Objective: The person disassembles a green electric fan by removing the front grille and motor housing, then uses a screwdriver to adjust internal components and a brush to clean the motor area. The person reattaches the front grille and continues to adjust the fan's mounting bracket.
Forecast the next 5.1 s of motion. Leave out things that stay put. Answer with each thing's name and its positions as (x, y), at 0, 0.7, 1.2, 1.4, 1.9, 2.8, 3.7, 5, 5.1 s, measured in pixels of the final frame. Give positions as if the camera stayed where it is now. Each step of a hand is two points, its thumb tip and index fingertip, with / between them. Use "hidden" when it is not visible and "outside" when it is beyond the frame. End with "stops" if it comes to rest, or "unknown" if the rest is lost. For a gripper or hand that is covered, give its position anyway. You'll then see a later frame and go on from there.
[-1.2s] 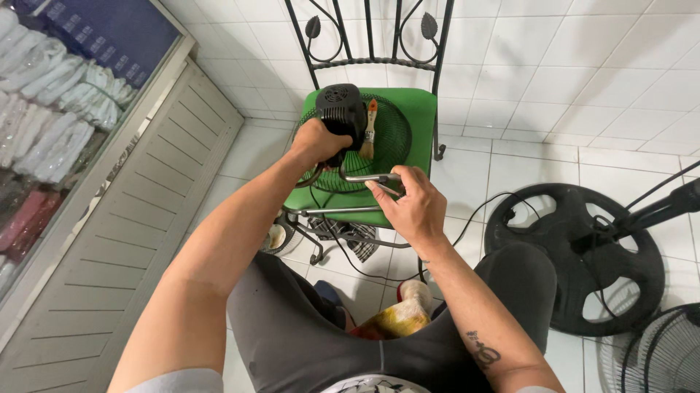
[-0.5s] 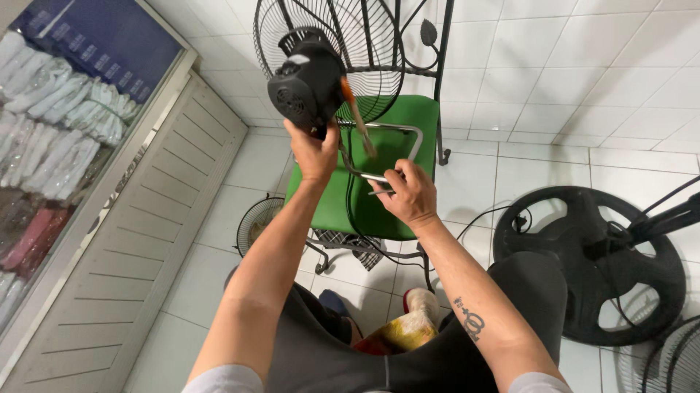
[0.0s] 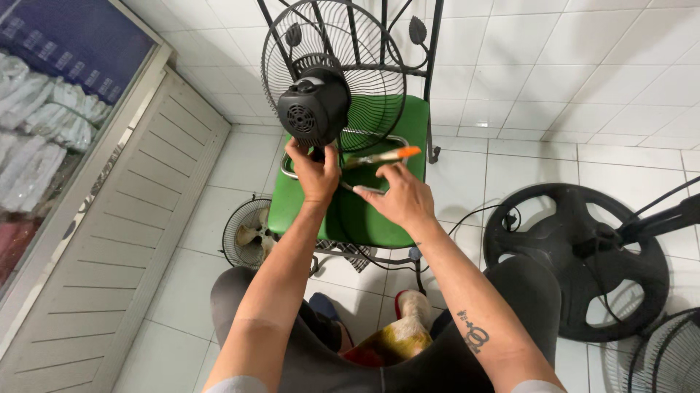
black fan motor with rear wire grille: (317, 102) (314, 108) (306, 111) (309, 112) (315, 107) (314, 111) (324, 120) (301, 122) (304, 118)
black-handled screwdriver: (389, 159) (406, 96) (398, 104) (400, 107) (403, 113) (398, 116) (338, 55) (280, 135) (289, 117)
left hand: (331, 143)/(305, 133) (329, 160)/(315, 139) (323, 166)/(323, 156) (323, 166)/(325, 158) (321, 167)/(312, 169) (322, 173)/(328, 157) (332, 179)/(335, 164) (329, 172)/(330, 149) (327, 172)/(327, 147)
right hand: (362, 190)/(384, 174) (378, 104)/(396, 101) (368, 114)/(389, 110) (374, 115)/(396, 115) (379, 121)/(395, 120) (377, 124)/(390, 115) (316, 90)/(350, 8) (272, 159)/(261, 106) (274, 148)/(267, 94)

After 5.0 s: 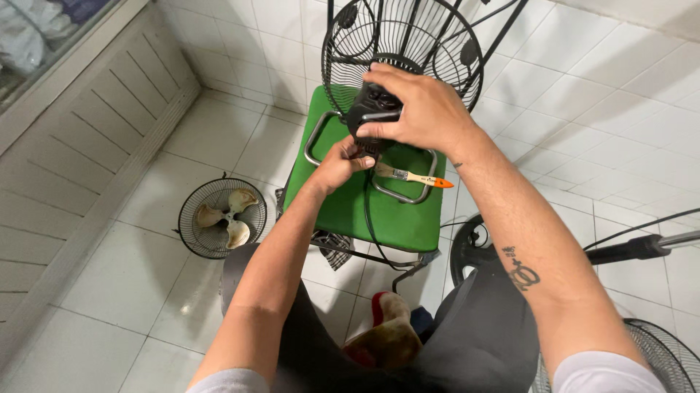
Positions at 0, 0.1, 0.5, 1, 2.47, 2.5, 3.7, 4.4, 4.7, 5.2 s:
black fan motor with rear wire grille: (377, 106) (383, 102) (382, 105) (387, 105) (363, 67) (364, 68) (399, 52) (381, 50) (382, 49) (380, 67)
black-handled screwdriver: (382, 115) (400, 99) (397, 103) (477, 56) (503, 94) (498, 98) (510, 105) (488, 132) (485, 136) (508, 117)
left hand: (372, 161)/(376, 139) (371, 161)/(375, 136) (373, 161)/(376, 138) (376, 164)/(380, 149) (400, 116)/(393, 113) (402, 116)/(394, 112) (408, 129)/(403, 114) (409, 105)/(384, 87) (408, 108)/(387, 90) (408, 136)/(402, 125)
right hand: (365, 136)/(369, 78) (373, 126)/(382, 68) (375, 119)/(381, 82) (447, 56)/(473, 43) (469, 96)/(484, 63) (467, 102)/(478, 71) (470, 101)/(482, 80) (453, 112)/(456, 98) (449, 115)/(449, 105) (467, 116)/(466, 102)

